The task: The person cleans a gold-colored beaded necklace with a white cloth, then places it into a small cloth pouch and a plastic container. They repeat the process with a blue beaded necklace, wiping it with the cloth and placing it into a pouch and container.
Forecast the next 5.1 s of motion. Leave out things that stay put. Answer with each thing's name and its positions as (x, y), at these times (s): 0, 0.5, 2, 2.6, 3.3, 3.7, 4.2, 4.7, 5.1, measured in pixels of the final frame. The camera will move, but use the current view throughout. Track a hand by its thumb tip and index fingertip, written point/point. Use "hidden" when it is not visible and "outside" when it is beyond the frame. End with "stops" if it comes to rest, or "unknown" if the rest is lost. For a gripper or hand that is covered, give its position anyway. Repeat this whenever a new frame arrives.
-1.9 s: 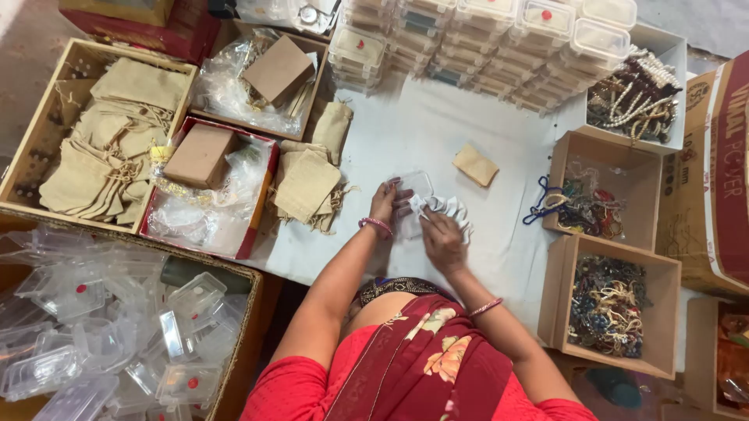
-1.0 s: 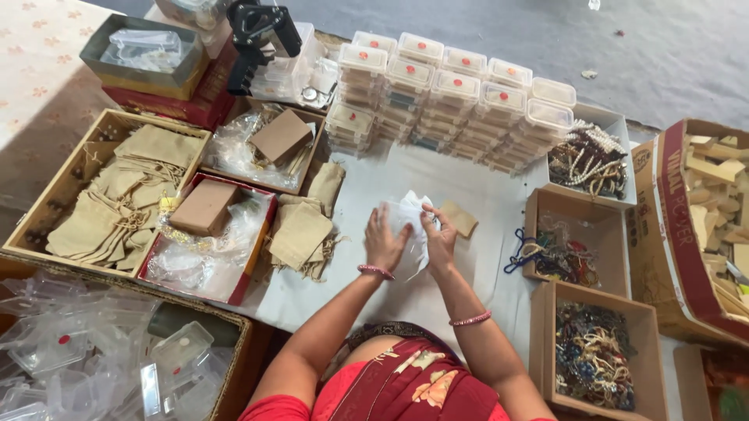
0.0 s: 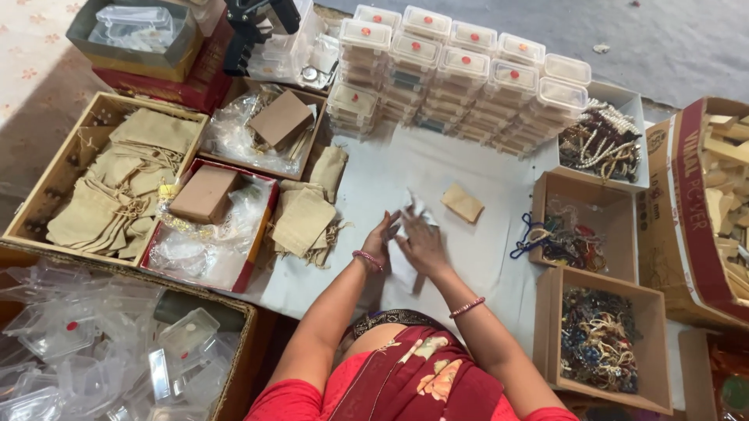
clear plastic container with hinged lid: (400, 222) (386, 240) (390, 238) (395, 240) (395, 224) (391, 216) (394, 207) (402, 198) (418, 213)
white wiping cloth: (412, 234) (398, 240) (408, 240) (417, 233) (412, 231) (397, 243) (406, 234) (404, 232) (419, 235)
left hand: (386, 212)/(401, 211) (367, 220)/(393, 224) (369, 221)/(395, 232) (383, 227)/(396, 222) (387, 214)/(395, 204) (379, 218)/(398, 207) (385, 217)/(405, 201) (397, 217)/(408, 197) (419, 233)/(414, 200)
right hand: (393, 241)/(398, 214) (381, 257)/(377, 229) (379, 260)/(380, 234) (390, 249)/(405, 227) (397, 253)/(411, 223) (395, 258)/(394, 240) (389, 255)/(402, 233) (388, 260)/(397, 228) (412, 245)/(405, 221)

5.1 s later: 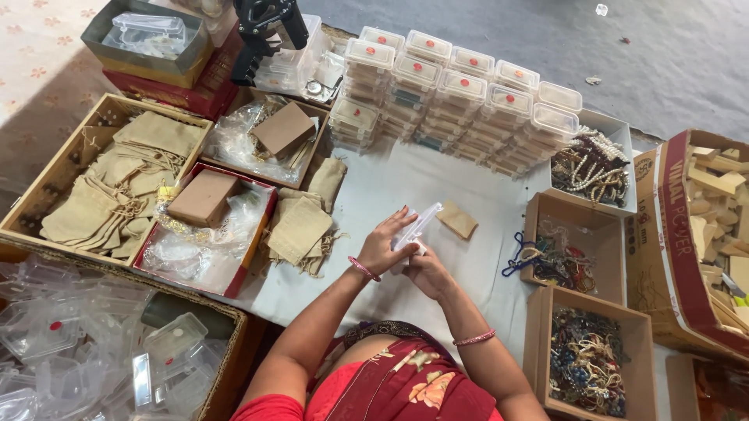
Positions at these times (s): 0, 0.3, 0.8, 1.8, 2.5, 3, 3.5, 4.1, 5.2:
clear plastic container with hinged lid: (417, 227) (389, 201) (374, 224) (409, 217) (409, 216) (383, 210) (394, 217) (411, 231) (391, 244)
white wiping cloth: (417, 249) (429, 243) (408, 235) (434, 206) (431, 216) (386, 268) (403, 230) (422, 241) (400, 267)
left hand: (418, 246)/(414, 215) (394, 218)/(392, 203) (398, 224)/(380, 215) (415, 233)/(420, 212) (412, 238)/(416, 217) (371, 208)/(395, 209) (399, 233)/(412, 225) (416, 245)/(421, 245) (403, 232)/(381, 211)
right hand: (410, 258)/(404, 235) (431, 247)/(428, 233) (403, 252)/(413, 230) (429, 221)/(437, 203) (426, 231)/(425, 215) (390, 275)/(384, 259) (408, 239)/(403, 225) (433, 222)/(434, 209) (406, 246)/(401, 258)

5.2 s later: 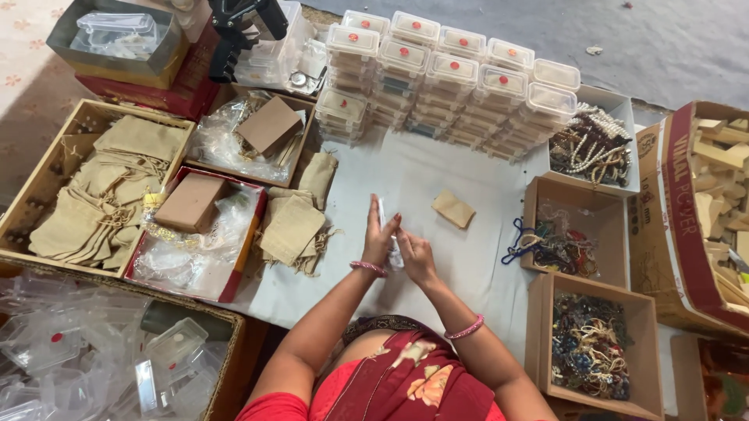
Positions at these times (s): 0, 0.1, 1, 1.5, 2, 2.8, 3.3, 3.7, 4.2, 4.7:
clear plastic container with hinged lid: (385, 228) (396, 247) (396, 238) (400, 244) (399, 240) (399, 251) (407, 257) (407, 254) (410, 252) (403, 258)
white wiping cloth: (396, 251) (403, 254) (508, 251) stops
small folded beige cloth pouch: (453, 209) (453, 209) (460, 206) (392, 234) (396, 237) (399, 236) (405, 242) (406, 242) (413, 248) (405, 261)
left hand: (397, 216)/(373, 194) (391, 221)/(385, 202) (399, 250)/(360, 218) (404, 277)/(375, 223) (391, 266)/(388, 260) (402, 265)/(373, 226) (401, 267)/(399, 243) (399, 272)/(402, 241) (397, 271)/(400, 239) (391, 265)/(398, 247)
right hand: (401, 229)/(397, 241) (411, 230)/(400, 241) (463, 224)/(459, 206) (413, 245)/(405, 235) (410, 266)/(406, 251) (443, 212)/(433, 205) (416, 277)/(417, 264) (413, 278)/(416, 261) (418, 267)/(420, 248) (413, 266)/(413, 245)

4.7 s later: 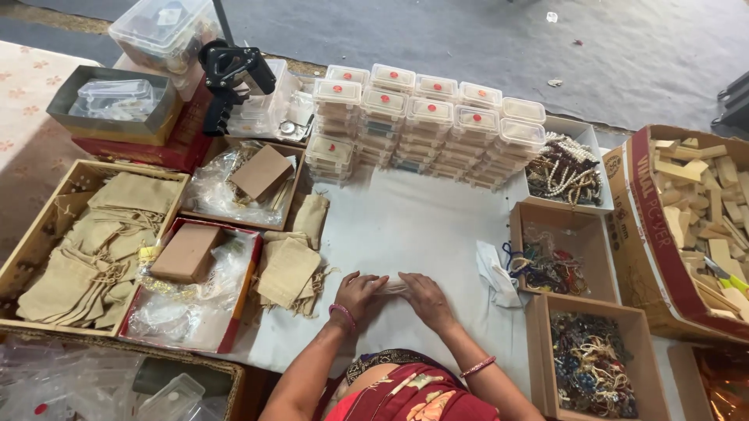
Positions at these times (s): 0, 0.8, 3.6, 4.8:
clear plastic container with hinged lid: (392, 287) (385, 294) (356, 66) (356, 66)
left hand: (380, 295)/(386, 276) (380, 303)/(368, 269) (362, 299)/(362, 298) (356, 275)/(342, 283)
right hand: (402, 294)/(401, 273) (402, 303)/(400, 281) (380, 116)/(379, 110) (512, 253)/(515, 241)

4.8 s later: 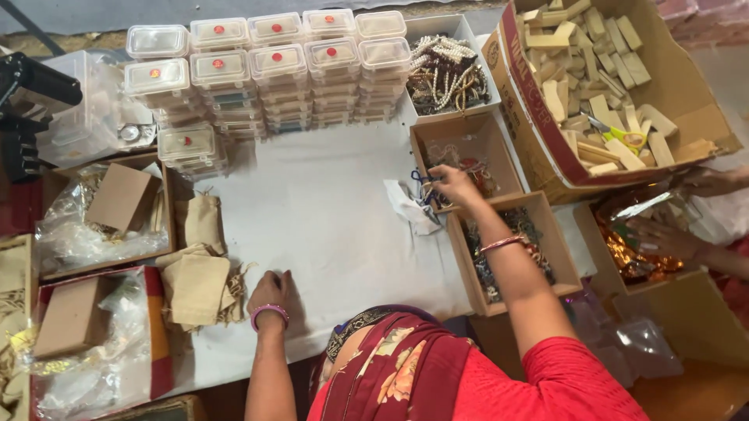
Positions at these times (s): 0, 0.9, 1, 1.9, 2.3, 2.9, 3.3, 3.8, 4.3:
white wiping cloth: (411, 207) (411, 207) (411, 207) (406, 193) (402, 229) (413, 237) (419, 228) (325, 247) (333, 213)
gold-colored beaded necklace: hidden (464, 165) (468, 157) (356, 233) (361, 225) (367, 229) (381, 231) (347, 239) (338, 240)
left hand: (286, 272)/(277, 283) (302, 275)/(291, 280) (301, 276)/(289, 278) (324, 256)/(323, 253) (344, 248)/(336, 241) (390, 234)/(390, 228) (357, 225)/(358, 213) (311, 272)/(310, 256) (308, 273)/(303, 252)
right hand: (430, 186)/(430, 172) (469, 146)/(474, 144) (476, 133)/(479, 132) (421, 213)/(399, 199) (402, 248)/(402, 227) (405, 258)/(413, 233) (419, 248)/(420, 228) (341, 266)/(320, 258) (332, 239)/(326, 223)

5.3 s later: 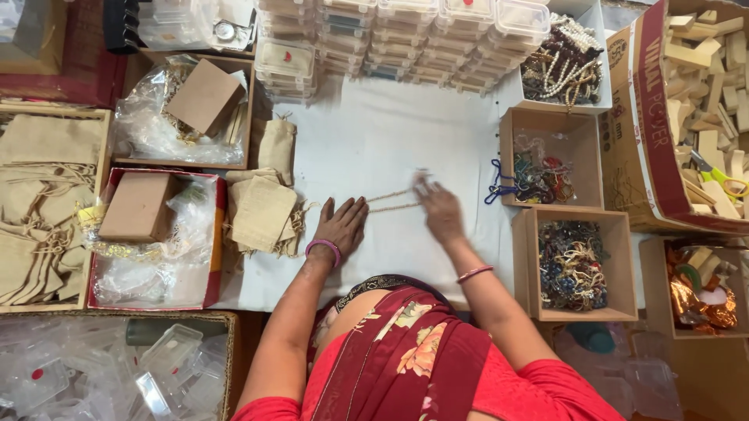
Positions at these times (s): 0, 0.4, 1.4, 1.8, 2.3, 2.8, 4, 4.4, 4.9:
white wiping cloth: (423, 180) (381, 191) (443, 179) (397, 184) (382, 192) (438, 169) (434, 174) (397, 193) (396, 178)
gold-colored beaded necklace: (393, 201) (410, 198) (396, 196) (396, 196) (404, 194) (396, 196) (393, 195) (405, 190) (398, 193)
right hand: (430, 201)/(416, 187) (392, 210)/(379, 192) (449, 201)/(437, 184) (405, 201)/(387, 187) (400, 209)/(382, 193) (448, 198)/(434, 177) (451, 200)/(435, 183) (400, 213)/(384, 198) (405, 197)/(386, 182)

